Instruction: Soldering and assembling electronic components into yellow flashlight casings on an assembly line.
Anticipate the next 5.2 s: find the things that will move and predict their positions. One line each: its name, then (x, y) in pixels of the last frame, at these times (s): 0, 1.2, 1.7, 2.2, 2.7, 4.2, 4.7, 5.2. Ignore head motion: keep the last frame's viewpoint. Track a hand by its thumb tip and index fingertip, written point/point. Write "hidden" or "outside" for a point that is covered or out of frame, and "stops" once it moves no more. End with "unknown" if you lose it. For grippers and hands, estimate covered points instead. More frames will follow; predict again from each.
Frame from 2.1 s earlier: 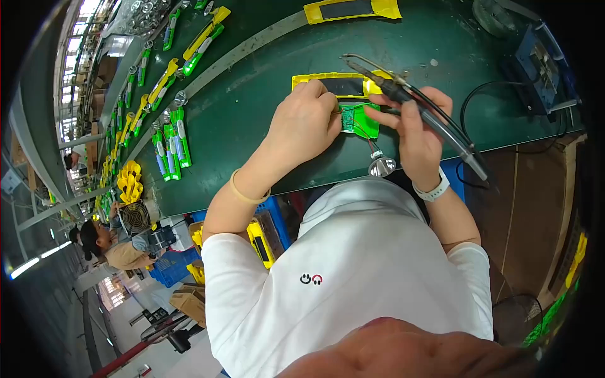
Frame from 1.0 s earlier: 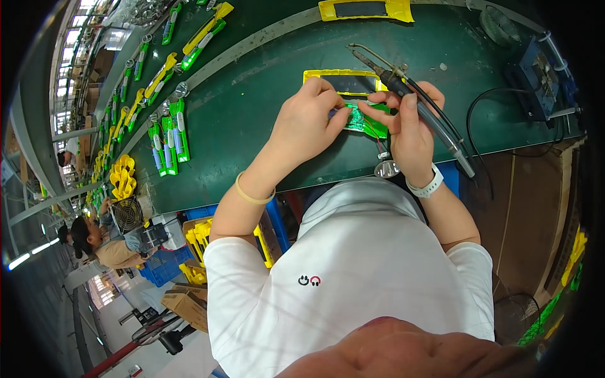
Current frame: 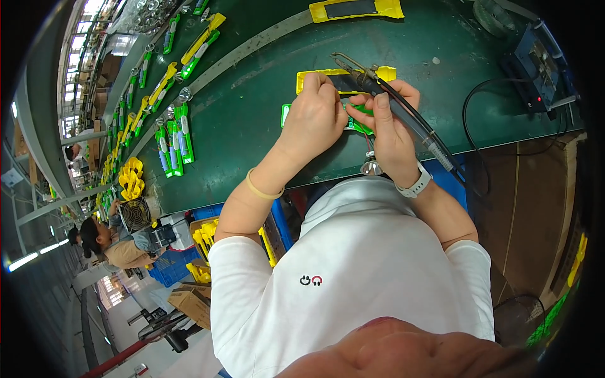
soldering iron with solder feeder: (401, 113) (400, 112) (461, 106) (443, 93) (437, 73) (434, 137) (428, 107) (428, 103)
green flashlight half with battery and reflector: (346, 119) (334, 117) (342, 112) (353, 116) (338, 121) (327, 130) stops
yellow casing with solar panel: (346, 80) (346, 80) (346, 80) (346, 80) (350, 87) (349, 101) stops
left hand: (338, 105)/(334, 100) (317, 104)/(306, 101) (359, 107)/(357, 99) (346, 110)/(339, 108) (358, 106)/(359, 98) (347, 112)/(348, 110) stops
right hand: (381, 97)/(381, 85) (384, 100)/(385, 89) (460, 98)/(461, 86) (454, 97)/(446, 72) (422, 63)/(419, 53) (412, 130)/(428, 124) (413, 100)/(418, 88) (413, 95)/(419, 85)

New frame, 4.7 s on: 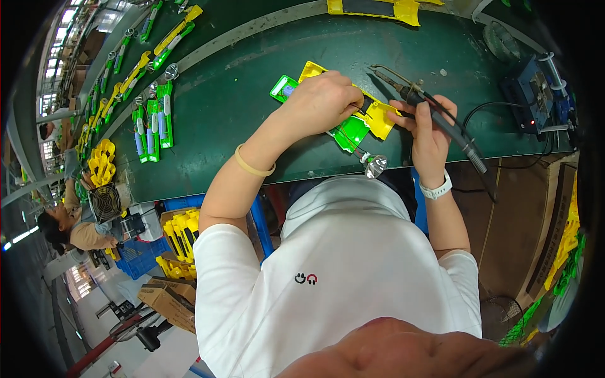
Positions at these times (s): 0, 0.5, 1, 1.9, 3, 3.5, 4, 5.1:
soldering iron with solder feeder: (435, 115) (435, 111) (434, 111) (389, 109) (487, 119) (468, 106) (468, 118) (441, 81)
green flashlight half with battery and reflector: (326, 121) (326, 121) (326, 121) (326, 121) (326, 121) (315, 108) (225, 1) (225, 1)
yellow casing with solar panel: (354, 96) (354, 100) (351, 101) (335, 92) (346, 100) (312, 78) outside outside
yellow casing with solar panel: (373, 8) (373, 8) (373, 8) (373, 8) (416, 71) (394, 65) (401, 82) (366, 65)
left hand: (353, 109)/(354, 105) (351, 112)/(353, 108) (326, 111)/(324, 94) (306, 93)/(310, 90) (312, 73)/(313, 68) (288, 111)/(283, 87) outside (291, 131)/(285, 105)
right hand: (422, 106)/(427, 95) (423, 102)/(427, 93) (425, 104)/(429, 96) (367, 106)/(379, 99) (496, 124)/(482, 102) (475, 108)/(465, 91) (481, 130)/(474, 116) (441, 74)/(427, 68)

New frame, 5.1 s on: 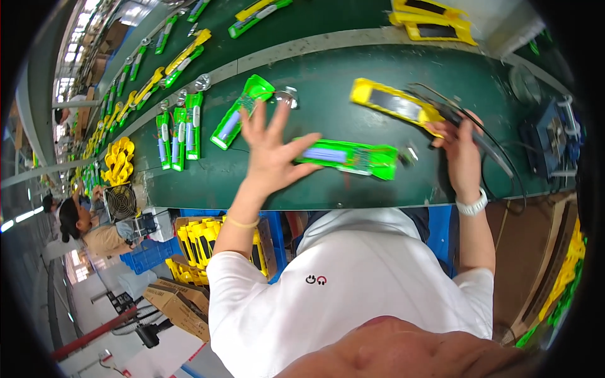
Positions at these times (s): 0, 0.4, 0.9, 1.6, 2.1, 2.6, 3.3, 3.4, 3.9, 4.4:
soldering iron with solder feeder: (465, 128) (499, 171) (468, 174) (458, 176) (458, 172) (466, 175) (462, 175) (460, 175) (468, 175) (466, 110)
yellow casing with solar panel: (397, 105) (387, 115) stops
green flashlight half with battery and reflector: (346, 156) (382, 144) (386, 146) (391, 146) (391, 146) (387, 144) (389, 146) (388, 146) (389, 145) (396, 150)
left hand: (320, 164)/(317, 138) (328, 157)/(337, 129) (387, 162)/(392, 159) (385, 152)/(388, 149) (386, 151)/(389, 148) (365, 162)/(355, 156) (377, 156)/(393, 154) (376, 155)/(392, 152) (377, 153)/(391, 153) (417, 158)/(421, 127)
right hand: (467, 122)/(453, 112) (507, 179)/(503, 165) (469, 171)/(470, 162) (450, 171)/(458, 165) (451, 168)/(460, 160) (461, 170)/(467, 162) (457, 170)/(462, 164) (454, 170)/(459, 164) (469, 173)/(473, 162) (484, 113)/(462, 88)

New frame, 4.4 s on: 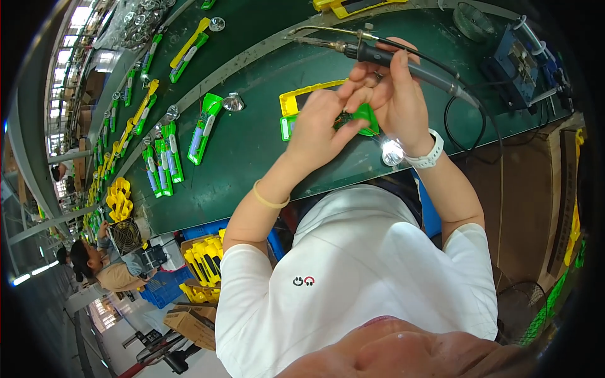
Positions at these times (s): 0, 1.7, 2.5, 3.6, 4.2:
soldering iron with solder feeder: (388, 60) (414, 97) (419, 112) (408, 97) (409, 105)
yellow casing with solar panel: (320, 95) (331, 108) stops
green flashlight half with battery and reflector: (333, 123) (315, 140) stops
left hand: (364, 126)/(356, 94) (337, 116)/(337, 113) (336, 116)/(335, 114) (335, 115)/(334, 114) (324, 118)/(316, 107)
right hand: (406, 53)/(378, 41) (398, 92)/(403, 82) (407, 109)/(416, 102) (387, 91)/(392, 81) (377, 95)/(384, 86)

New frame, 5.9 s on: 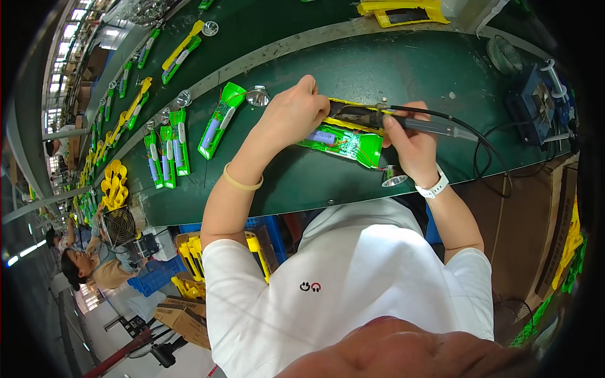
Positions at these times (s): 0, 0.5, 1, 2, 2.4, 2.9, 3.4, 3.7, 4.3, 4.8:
soldering iron with solder feeder: (402, 122) (462, 26) (458, 54) (469, 126) (470, 122) (456, 109) (452, 153) (449, 157) (441, 154) (446, 153)
yellow casing with solar panel: (348, 114) (359, 118) (360, 119) (243, 24) stops
yellow casing with solar panel: (410, 16) (410, 16) (408, 50) (407, 97) (406, 96) (365, 107) stops
green flashlight half with battery and reflector: hidden outside outside outside outside (359, 138) (365, 139) stops
left hand: (320, 115)/(321, 112) (317, 115)/(319, 112) (333, 104)/(335, 95) outside outside (309, 138)/(304, 106) (367, 149)/(373, 143) (357, 147)/(359, 139) stops
right hand: (385, 121)/(396, 114) (456, 13)/(448, 2) (444, 47)/(448, 32) (476, 135)/(470, 116) (477, 130)/(470, 111) (463, 108)/(450, 94) (452, 148)/(455, 142) (438, 152)/(447, 147) (428, 151)/(438, 144) (440, 150)/(447, 144)

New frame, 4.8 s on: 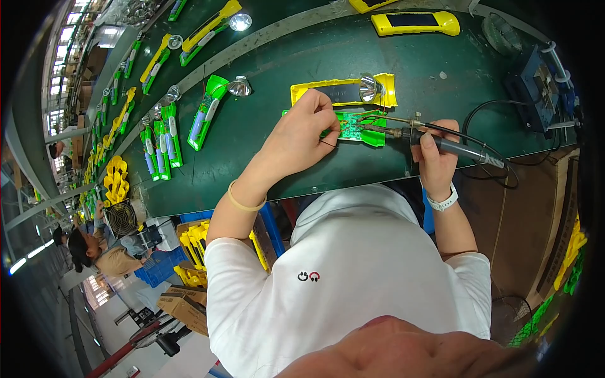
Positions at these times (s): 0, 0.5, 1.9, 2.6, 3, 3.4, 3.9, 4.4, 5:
soldering iron with solder feeder: (430, 140) (432, 142) (451, 117) (456, 149) (447, 114) (457, 131) (460, 128) (446, 120) (472, 127)
left hand: (331, 136)/(331, 130) (330, 134)/(322, 117) (331, 140)/(344, 136) (355, 132)/(359, 125) (360, 113)/(357, 105) (358, 104)/(357, 99) (363, 110)/(363, 105) stops
right hand: (422, 137)/(431, 130) (422, 137)/(433, 129) (444, 118)/(447, 97) (452, 162)/(455, 127) (428, 111)/(437, 83) (457, 139)/(454, 106) (447, 122)/(456, 115) (428, 116)/(437, 109) (465, 120)/(472, 115)

